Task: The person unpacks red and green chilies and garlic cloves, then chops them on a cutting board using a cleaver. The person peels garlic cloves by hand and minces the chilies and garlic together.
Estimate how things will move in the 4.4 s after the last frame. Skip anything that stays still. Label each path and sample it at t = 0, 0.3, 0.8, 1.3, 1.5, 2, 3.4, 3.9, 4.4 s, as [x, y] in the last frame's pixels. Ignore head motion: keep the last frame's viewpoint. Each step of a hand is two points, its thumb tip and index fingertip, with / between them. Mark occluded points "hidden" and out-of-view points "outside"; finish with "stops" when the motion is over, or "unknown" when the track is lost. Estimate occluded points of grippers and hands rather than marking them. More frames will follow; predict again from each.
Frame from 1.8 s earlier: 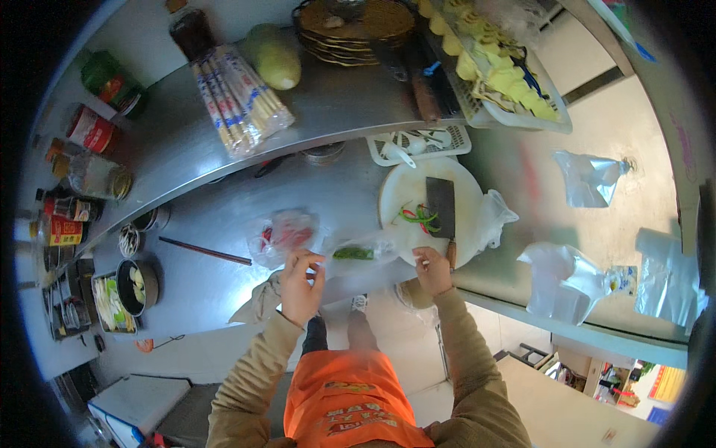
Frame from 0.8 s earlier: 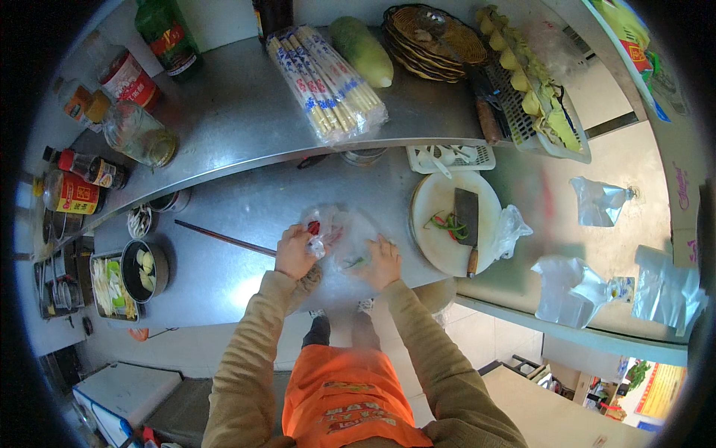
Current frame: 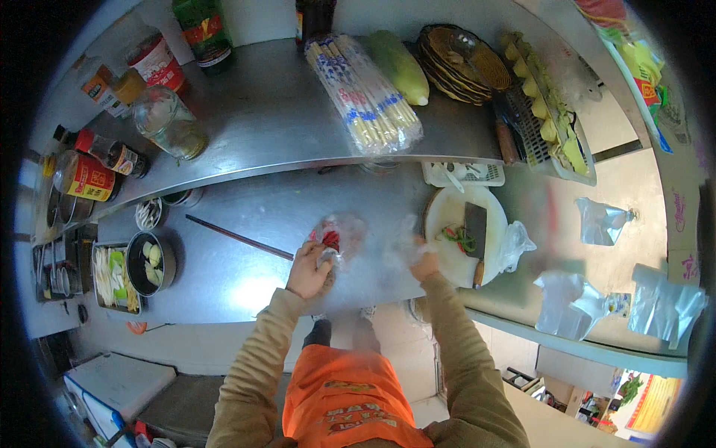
clear bag of green chilies: [407, 241] [380, 203] [345, 232] [331, 234] [336, 230] [497, 172] hidden hidden hidden
clear bag of red chilies: [337, 239] [330, 242] [328, 251] [332, 247] [336, 245] [475, 259] hidden hidden hidden
cleaver with wooden handle: [475, 233] [475, 233] [475, 233] [475, 233] [475, 233] hidden [462, 229] [478, 236] [475, 280]
left hand: [328, 263]/[323, 248] [327, 270]/[326, 247] [329, 264]/[327, 243] [328, 263]/[313, 238] [327, 256]/[325, 247] [351, 306]/[354, 286] [436, 241]/[439, 232] [457, 217]/[456, 213] [471, 229]/[473, 226]
right hand: [403, 253]/[406, 237] [369, 223]/[372, 207] [332, 249]/[332, 237] [336, 241]/[336, 220] [333, 252]/[330, 226] [540, 174]/[533, 167] [468, 274]/[479, 263] [491, 276]/[495, 271] [473, 318]/[479, 314]

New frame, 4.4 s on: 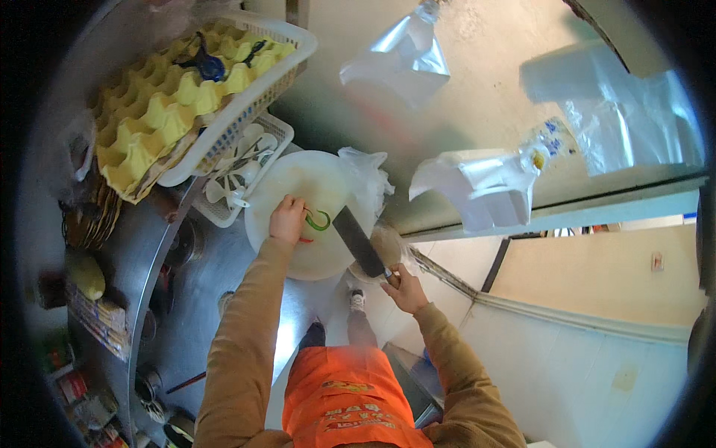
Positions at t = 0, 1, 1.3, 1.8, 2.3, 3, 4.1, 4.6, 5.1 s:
cleaver with wooden handle: [359, 242] [354, 240] [367, 248] [347, 250] [343, 246] [393, 261] [364, 263] [369, 258] [367, 258]
hooked green chili: hidden hidden [292, 225] [296, 226] [296, 226] [289, 236] [281, 213] stops
curved green chili: [319, 225] [321, 212] [330, 230] [334, 232] [335, 235] [310, 241] stops
pair of red chilies: hidden hidden hidden hidden hidden [303, 234] [303, 234] [304, 239] [314, 245]
left hand: [304, 210]/[301, 206] [312, 226]/[304, 219] [323, 239]/[315, 229] [323, 247]/[316, 236] [318, 248]/[314, 237] [347, 238]/[347, 228] [282, 220]/[277, 216] [293, 232]/[292, 229] [305, 234]/[302, 228]
right hand: [385, 284]/[391, 271] [373, 280]/[380, 277] [381, 289]/[385, 286] [364, 293]/[371, 287] [358, 283]/[366, 283] [402, 304]/[404, 307] [384, 299]/[386, 301] [387, 295]/[389, 296] [387, 295]/[388, 295]

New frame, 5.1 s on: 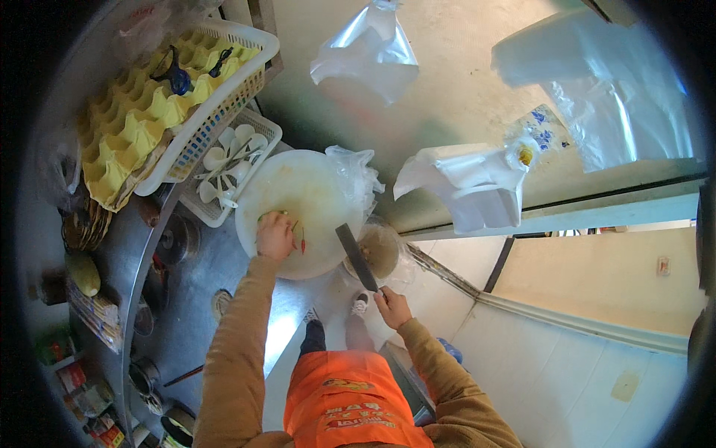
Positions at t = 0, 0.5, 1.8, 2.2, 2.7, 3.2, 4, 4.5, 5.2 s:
cleaver with wooden handle: [356, 258] [350, 261] [323, 250] [372, 264] [333, 260] [334, 269] [321, 251] [354, 252] [287, 267]
curved green chili: [283, 243] [283, 243] [283, 243] [283, 243] [283, 243] [289, 242] [304, 236] [307, 245] [307, 245]
pair of red chilies: [302, 244] [308, 239] [305, 246] [313, 239] [293, 220] stops
left hand: [295, 233]/[292, 227] [310, 249]/[305, 244] [304, 251]/[304, 248] [310, 242]/[307, 240] [253, 247]/[251, 244] [293, 240]/[294, 229] [303, 241]/[298, 230] [288, 245]/[280, 243] [262, 260]/[262, 257]
right hand: [376, 296]/[378, 295] [373, 299]/[378, 298] [344, 287]/[350, 288] [374, 303]/[374, 309] [353, 300]/[359, 300] [352, 309]/[358, 310] [323, 292]/[329, 294] [358, 295]/[363, 293] [315, 297]/[326, 296]

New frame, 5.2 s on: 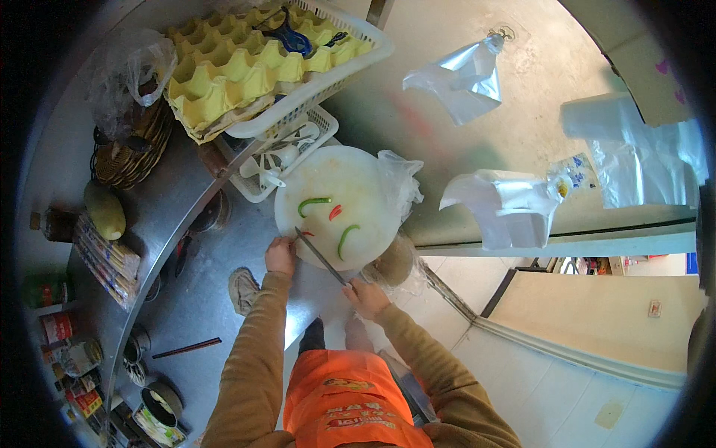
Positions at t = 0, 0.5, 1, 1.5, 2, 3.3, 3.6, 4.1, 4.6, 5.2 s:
cleaver with wooden handle: [320, 256] [320, 248] [405, 250] [402, 252] [388, 261] [392, 261] [376, 217] [354, 211] [344, 232] [344, 232]
curved green chili: [345, 239] [345, 239] [345, 239] [343, 229] hidden [329, 215] [330, 216] [330, 216] hidden hidden
left hand: [291, 245]/[292, 243] [295, 262]/[294, 261] [330, 245]/[327, 243] [334, 235]/[328, 227] [307, 206]/[304, 197] [326, 233]/[323, 227] [314, 263]/[309, 254] [218, 401]/[208, 398] outside unknown
right hand: [344, 290]/[352, 291] [345, 281]/[350, 283] [415, 293]/[415, 301] [412, 296]/[414, 300] [400, 303]/[403, 306] [403, 302]/[406, 304] [383, 263]/[391, 260] [357, 246]/[359, 226] [244, 402]/[235, 399] [201, 437]/[200, 434]

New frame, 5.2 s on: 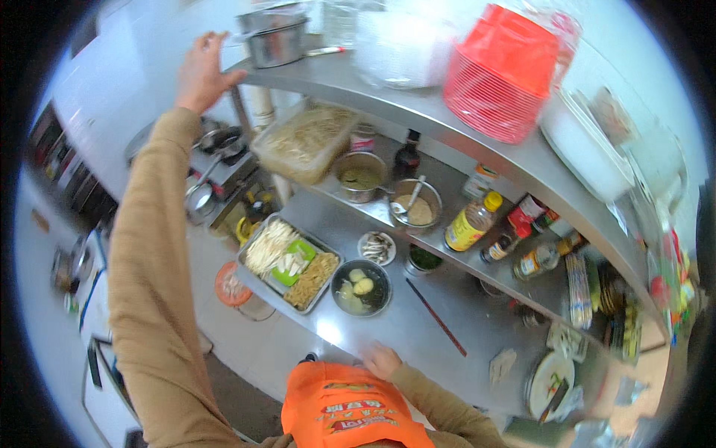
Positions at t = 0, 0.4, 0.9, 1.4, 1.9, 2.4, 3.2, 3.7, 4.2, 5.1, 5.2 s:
plastic-lined steel garlic pot: [275, 37] [277, 37] [243, 126] [322, 248] [341, 265] [341, 301] [253, 235] [264, 35] hidden hidden hidden
garlic cloves: hidden hidden hidden hidden hidden hidden [397, 320] [377, 356] [425, 396] outside outside
left hand: [238, 67]/[228, 32] [243, 35]/[253, 7] [185, 159]/[186, 149] [276, 262]/[274, 264] [295, 282]/[297, 281] [304, 319]/[308, 318] [206, 269]/[212, 251] [231, 30]/[243, 1] unknown
right hand: [366, 357]/[362, 354] [343, 361]/[344, 357] [330, 321]/[329, 313] [322, 270]/[321, 252] [328, 278]/[333, 269] [327, 317]/[334, 310] [391, 296]/[383, 308] [379, 340]/[372, 347] [448, 399]/[436, 384] outside outside

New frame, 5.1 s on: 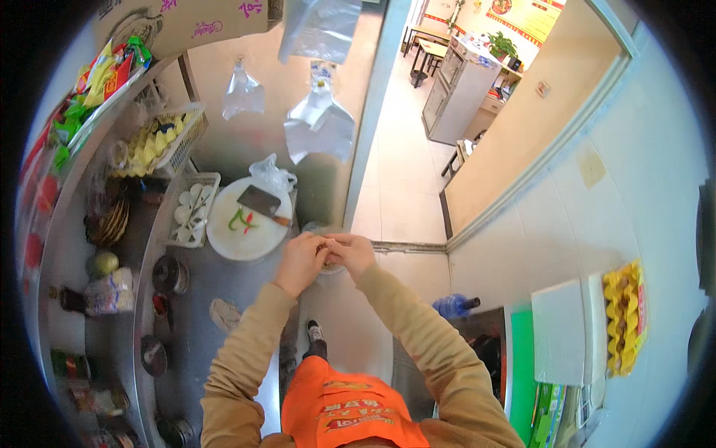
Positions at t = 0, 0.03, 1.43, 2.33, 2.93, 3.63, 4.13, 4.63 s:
garlic cloves: [326, 245] [324, 237] [311, 175] [309, 163] [313, 159] [317, 147] stops
left hand: [324, 249]/[323, 244] [324, 241]/[323, 237] [314, 172]/[313, 170] [307, 163]/[308, 164] [309, 155]/[312, 156] [314, 146]/[314, 146] [314, 143]/[313, 139] [312, 145]/[311, 141]
right hand: [328, 239]/[321, 239] [327, 232]/[322, 233] [314, 172]/[315, 174] [314, 162]/[310, 162] [314, 156]/[314, 157] [319, 145]/[317, 149] [319, 140]/[319, 147] [320, 138]/[319, 144]

